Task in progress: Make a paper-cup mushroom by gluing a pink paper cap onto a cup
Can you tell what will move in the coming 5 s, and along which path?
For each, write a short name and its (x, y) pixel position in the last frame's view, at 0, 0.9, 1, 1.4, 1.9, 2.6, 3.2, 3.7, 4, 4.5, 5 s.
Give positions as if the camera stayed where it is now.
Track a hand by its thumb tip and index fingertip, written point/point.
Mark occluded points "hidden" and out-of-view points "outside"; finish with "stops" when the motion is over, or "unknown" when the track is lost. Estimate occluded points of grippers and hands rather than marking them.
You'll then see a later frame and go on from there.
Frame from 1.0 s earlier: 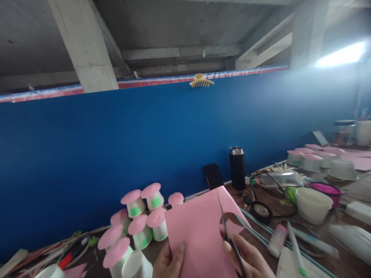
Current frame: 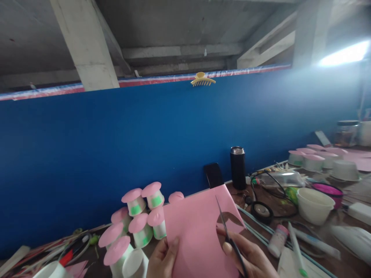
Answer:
pink paper sheet: (198, 232) (195, 235) (194, 235) (198, 237) (196, 238) (195, 239) (195, 239) (193, 240) (192, 240) (191, 241) (191, 243)
black-handled scissors: (227, 235) (228, 237) (228, 238) (230, 236) (230, 237) (231, 237) (231, 238) (232, 239) (232, 239) (235, 239) (241, 241)
left hand: (178, 235)/(181, 239) (172, 232)/(174, 237) (172, 232)/(174, 237) (176, 233)/(178, 241) (174, 233)/(176, 240) (172, 233)/(175, 237) (172, 233)/(174, 238) (170, 233)/(172, 236) stops
right hand: (222, 242)/(211, 228) (223, 244)/(213, 232) (223, 244)/(213, 232) (225, 241)/(214, 232) (224, 240)/(214, 236) (225, 240)/(215, 239) (225, 242)/(215, 235) (226, 245)/(216, 241) (225, 245)/(225, 258) (226, 246)/(224, 251) (236, 250)/(231, 255)

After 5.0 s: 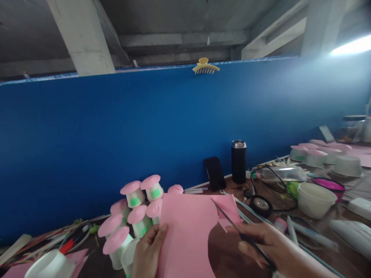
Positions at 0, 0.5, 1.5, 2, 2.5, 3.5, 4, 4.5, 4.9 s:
pink paper sheet: (190, 234) (190, 236) (192, 240) (193, 241) (194, 242) (194, 242) (195, 243) (196, 245) (195, 246)
black-handled scissors: (240, 234) (245, 235) (248, 237) (248, 238) (247, 238) (249, 238) (249, 240) (251, 241) (252, 242)
left hand: (167, 223)/(168, 227) (169, 225)/(170, 229) (171, 228)/(172, 231) (173, 230)/(171, 234) (173, 231)/(173, 235) (173, 230)/(173, 234) (174, 231)/(174, 234) (175, 235)/(175, 238) (174, 235)/(174, 238)
right hand: (235, 243)/(230, 247) (239, 242)/(238, 251) (243, 246)/(249, 259) (244, 251)/(247, 257) (247, 251)/(256, 255) (243, 247)/(244, 256) (243, 252)/(241, 256) stops

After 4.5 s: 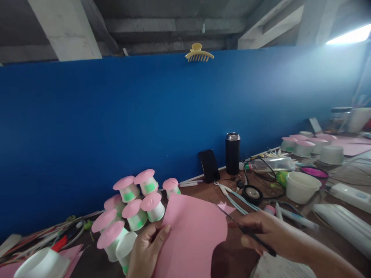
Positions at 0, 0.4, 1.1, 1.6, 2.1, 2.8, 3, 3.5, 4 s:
pink paper sheet: (190, 235) (189, 236) (189, 236) (189, 237) (190, 237) (189, 238) (189, 238) (189, 238) (202, 247)
black-handled scissors: (242, 228) (243, 229) (242, 229) (241, 229) (241, 229) (242, 230) (242, 230) (243, 229) (236, 221)
left hand: (169, 227)/(169, 229) (169, 226)/(169, 229) (170, 225)/(170, 227) (169, 226)/(170, 230) (169, 227)/(170, 227) (170, 227)/(171, 225) (170, 226)/(171, 227) (169, 226)/(171, 226) (178, 233)/(177, 241)
right hand: (235, 239)/(235, 246) (235, 239)/(233, 244) (237, 241)/(238, 248) (238, 242)/(240, 248) (237, 242)/(243, 248) (237, 244)/(239, 250) (237, 244)/(234, 248) (237, 240)/(236, 245) (224, 229)/(217, 211)

